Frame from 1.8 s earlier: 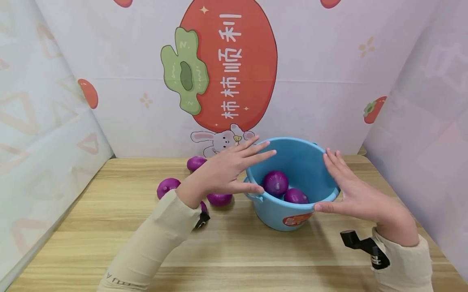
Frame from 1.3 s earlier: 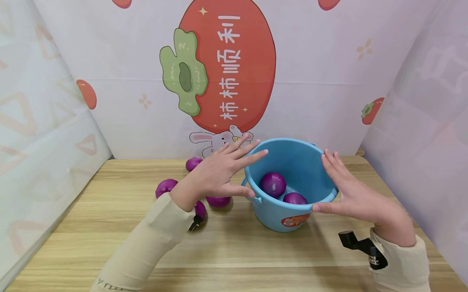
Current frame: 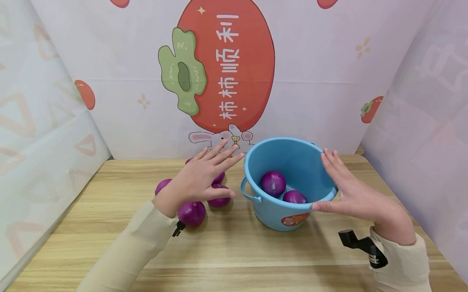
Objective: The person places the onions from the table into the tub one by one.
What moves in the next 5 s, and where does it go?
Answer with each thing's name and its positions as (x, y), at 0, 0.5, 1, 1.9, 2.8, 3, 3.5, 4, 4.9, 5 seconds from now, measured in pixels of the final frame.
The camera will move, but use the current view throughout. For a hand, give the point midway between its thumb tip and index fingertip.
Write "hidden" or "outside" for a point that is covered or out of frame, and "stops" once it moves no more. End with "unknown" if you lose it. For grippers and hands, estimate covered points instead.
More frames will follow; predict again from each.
left hand: (239, 175) (231, 180) (223, 187) (214, 200) (209, 208) (207, 210) (205, 213) (201, 215) (199, 218) (199, 218)

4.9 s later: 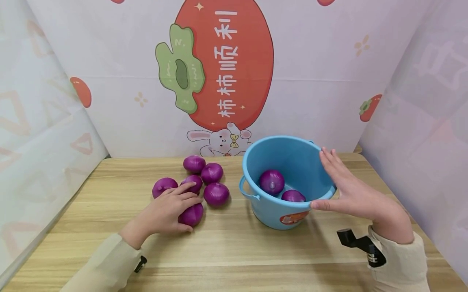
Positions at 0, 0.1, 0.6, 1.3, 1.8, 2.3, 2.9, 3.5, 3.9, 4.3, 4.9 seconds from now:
purple onion: (190, 213) (190, 213) (191, 212) (192, 210) (190, 209) (187, 204) (186, 202) (184, 197) (184, 193) (182, 190) (185, 186)
left hand: (197, 217) (197, 217) (198, 216) (198, 214) (196, 213) (193, 208) (192, 206) (190, 200) (190, 196) (188, 192) (190, 188)

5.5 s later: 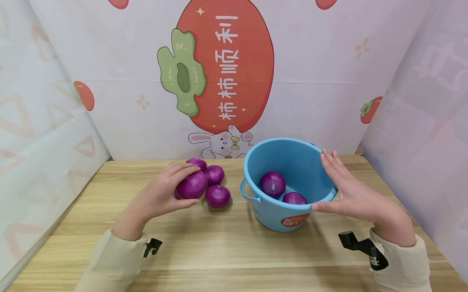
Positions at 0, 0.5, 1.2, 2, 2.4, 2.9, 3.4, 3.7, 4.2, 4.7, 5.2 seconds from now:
purple onion: (192, 185) (199, 181) (209, 176) (221, 173) (230, 173) (245, 172) (259, 172) (266, 176) (272, 176) (272, 184) hidden
left hand: (198, 188) (207, 184) (218, 179) (229, 177) (239, 178) (253, 177) (267, 178) (275, 181) (280, 181) (279, 184) (274, 189)

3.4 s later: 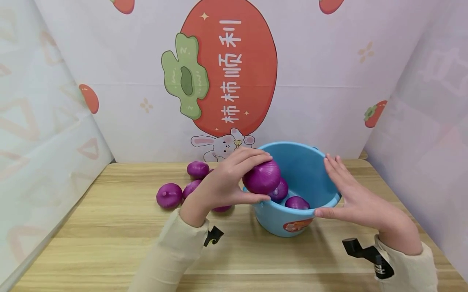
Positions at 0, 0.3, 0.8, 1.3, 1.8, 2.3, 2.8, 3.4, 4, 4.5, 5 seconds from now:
purple onion: (262, 176) (269, 180) (275, 180) (274, 188) hidden hidden hidden hidden hidden hidden hidden
left hand: (270, 182) (278, 186) (283, 186) (282, 188) (277, 194) (274, 193) (269, 189) (260, 186) (249, 191) (241, 190) (235, 191)

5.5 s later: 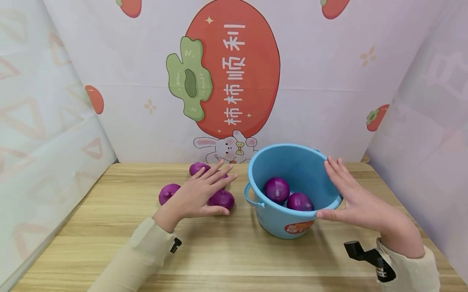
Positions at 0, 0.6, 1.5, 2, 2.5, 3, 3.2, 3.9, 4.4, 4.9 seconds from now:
left hand: (233, 194) (233, 197) (232, 200) (231, 201) (230, 203) stops

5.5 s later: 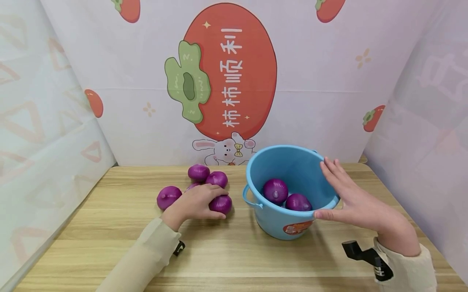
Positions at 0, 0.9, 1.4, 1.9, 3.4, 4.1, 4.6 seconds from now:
purple onion: (220, 204) (219, 202) (217, 196) (214, 191) (216, 175) (225, 168) (234, 168)
left hand: (226, 206) (225, 204) (222, 199) (221, 194) (225, 179) (234, 171) (242, 171)

